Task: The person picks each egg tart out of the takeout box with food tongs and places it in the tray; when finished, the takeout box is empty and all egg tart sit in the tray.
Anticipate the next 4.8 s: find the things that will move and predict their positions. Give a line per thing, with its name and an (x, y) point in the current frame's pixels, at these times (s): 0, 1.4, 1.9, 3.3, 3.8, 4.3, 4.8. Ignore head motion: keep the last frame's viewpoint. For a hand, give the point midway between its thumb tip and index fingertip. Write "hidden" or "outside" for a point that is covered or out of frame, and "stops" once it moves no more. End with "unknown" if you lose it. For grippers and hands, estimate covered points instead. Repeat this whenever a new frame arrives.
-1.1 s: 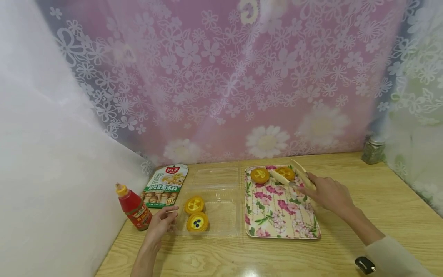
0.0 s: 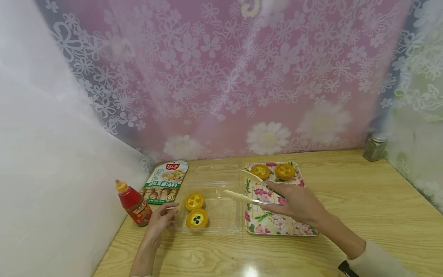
metal food tongs with cream tips: (267, 194) (229, 213) (224, 215) (225, 210) (239, 200) (262, 189) (279, 190)
egg tart with blueberries: (197, 219) (197, 219) (197, 219) (192, 210) (206, 192) (228, 177) (246, 176)
right hand: (268, 194) (233, 214) (229, 216) (231, 210) (246, 199) (270, 189) (287, 189)

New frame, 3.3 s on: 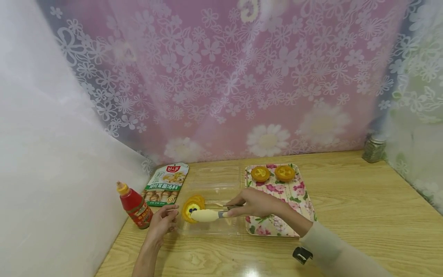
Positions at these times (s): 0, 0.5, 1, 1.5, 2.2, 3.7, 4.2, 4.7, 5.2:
metal food tongs with cream tips: (225, 212) (239, 201) (262, 191) (279, 191) (291, 198) (293, 197) (296, 188) (269, 201) (252, 199)
egg tart with blueberries: (192, 212) (206, 193) (229, 178) (246, 177) (260, 186) (264, 190) stops
right hand: (232, 211) (246, 200) (270, 190) (287, 191) (300, 197) (301, 197) (298, 185) (274, 196) (255, 197)

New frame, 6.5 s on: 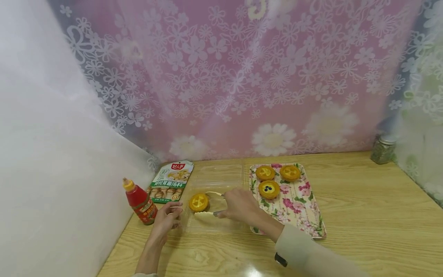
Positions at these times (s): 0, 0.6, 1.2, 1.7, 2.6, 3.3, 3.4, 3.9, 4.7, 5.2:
metal food tongs with cream tips: (221, 205) (221, 205) (233, 201) (250, 193) (295, 187) (321, 200) (323, 201) (325, 203) (323, 202) (332, 201)
egg tart with yellow fruit pieces: (199, 202) (200, 202) (208, 197) (224, 186) (264, 176) (290, 186) (292, 187) (295, 190) stops
right hand: (229, 214) (225, 211) (236, 202) (254, 194) (297, 188) (323, 200) (326, 201) (328, 203) (328, 204) (336, 201)

